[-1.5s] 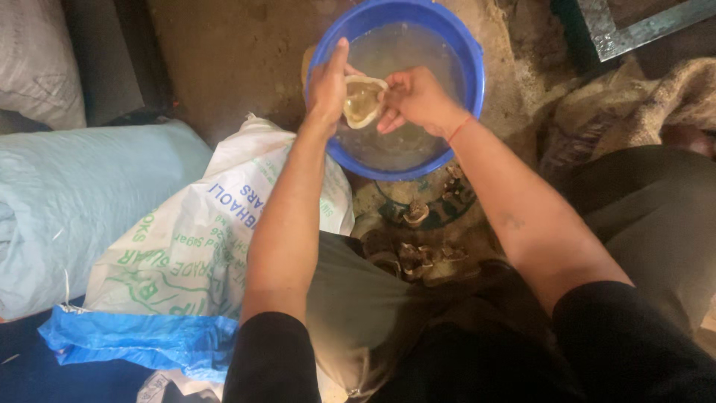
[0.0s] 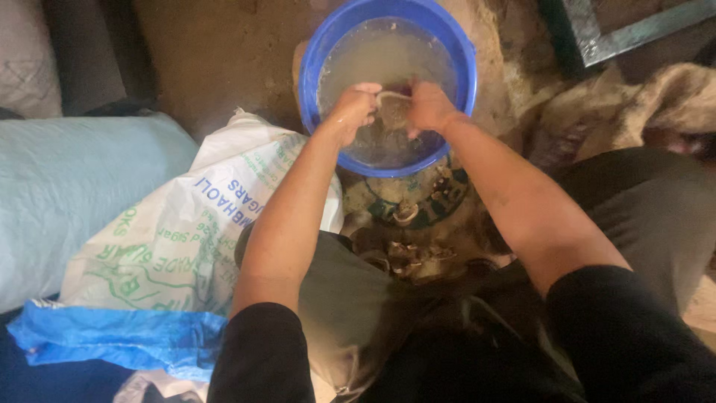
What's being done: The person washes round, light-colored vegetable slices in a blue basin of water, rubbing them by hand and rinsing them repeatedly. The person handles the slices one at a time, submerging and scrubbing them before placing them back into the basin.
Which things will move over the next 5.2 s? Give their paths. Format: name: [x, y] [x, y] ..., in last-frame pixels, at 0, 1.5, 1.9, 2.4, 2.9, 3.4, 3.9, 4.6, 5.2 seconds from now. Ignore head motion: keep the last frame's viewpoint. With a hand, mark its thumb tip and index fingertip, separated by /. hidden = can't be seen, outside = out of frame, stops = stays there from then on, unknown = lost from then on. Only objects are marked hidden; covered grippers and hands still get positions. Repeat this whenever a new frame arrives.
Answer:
hollow brown shell-like slice with pale interior: [393, 110] [400, 20] [407, 30] [422, 7] [402, 85] [408, 106] [462, 94] [599, 63] hidden
left hand: [377, 101]/[382, 89] [383, 15]/[386, 36] [388, 16]/outside [416, 51]/outside [396, 102]/[393, 107] [397, 108]/[401, 109] [438, 103]/[429, 107] [374, 134]/[370, 131] [393, 89]/[389, 79]
right hand: [409, 119]/[407, 102] [400, 56]/[392, 21] [407, 45]/[411, 47] [421, 11]/[421, 15] [407, 100]/[419, 104] [420, 110]/[424, 104] [437, 43]/[440, 32] [565, 107]/[584, 99] outside

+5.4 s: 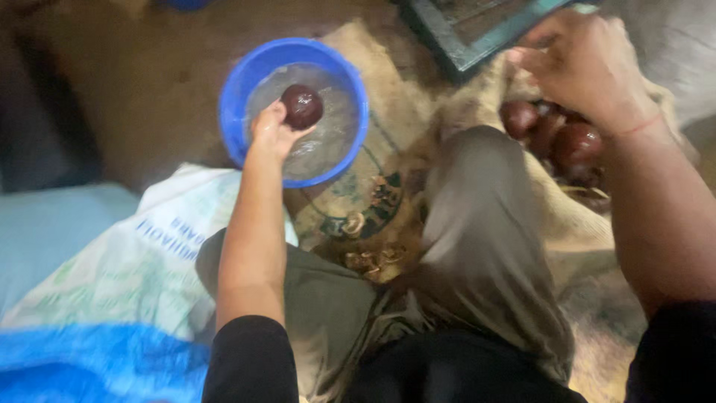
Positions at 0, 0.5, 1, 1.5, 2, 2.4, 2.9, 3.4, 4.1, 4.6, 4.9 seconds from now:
hollow dark brown shell-like slice with pale rim: [301, 106] [250, 84] [250, 74] [276, 91] [273, 91] [270, 76] [263, 69] [267, 97] [272, 98] [269, 97] [262, 75]
left hand: [281, 107]/[286, 94] [210, 74]/[238, 63] [214, 62]/[252, 53] [247, 78]/[265, 71] [252, 83]/[262, 78] [240, 67]/[261, 57] [228, 70]/[252, 53] [243, 68]/[275, 73] [244, 70]/[270, 74] [242, 66]/[278, 77] [239, 66]/[244, 55]
right hand: [513, 57]/[531, 53] [264, 120]/[260, 99] [285, 106]/[253, 85] [297, 113]/[272, 96] [298, 120]/[275, 95] [275, 102]/[267, 87] [276, 93]/[262, 80] [291, 115]/[277, 112] [290, 120]/[282, 116] [286, 112]/[265, 99] [274, 105]/[265, 90]

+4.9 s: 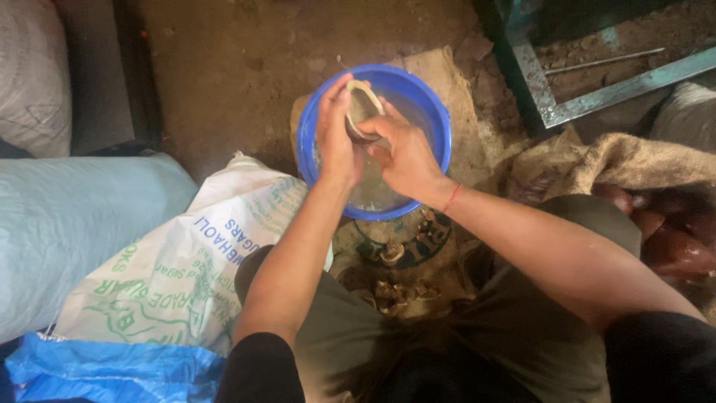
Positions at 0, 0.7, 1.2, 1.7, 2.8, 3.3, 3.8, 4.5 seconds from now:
hollow dark brown shell-like slice with pale rim: [362, 110] [369, 126] [379, 140] hidden [354, 118] [353, 116] [353, 113] [367, 105]
left hand: [342, 97]/[348, 82] [356, 101]/[363, 103] [374, 119]/[383, 126] [364, 113]/[359, 115] [323, 97]/[357, 93] [323, 90]/[354, 87] [328, 91]/[343, 84] [343, 93]/[354, 71]
right hand: [369, 149]/[364, 132] [369, 159]/[375, 143] [384, 158]/[383, 145] [391, 166]/[397, 164] [377, 159]/[344, 135] [372, 154]/[343, 129] [368, 155]/[351, 136] [352, 144]/[346, 128]

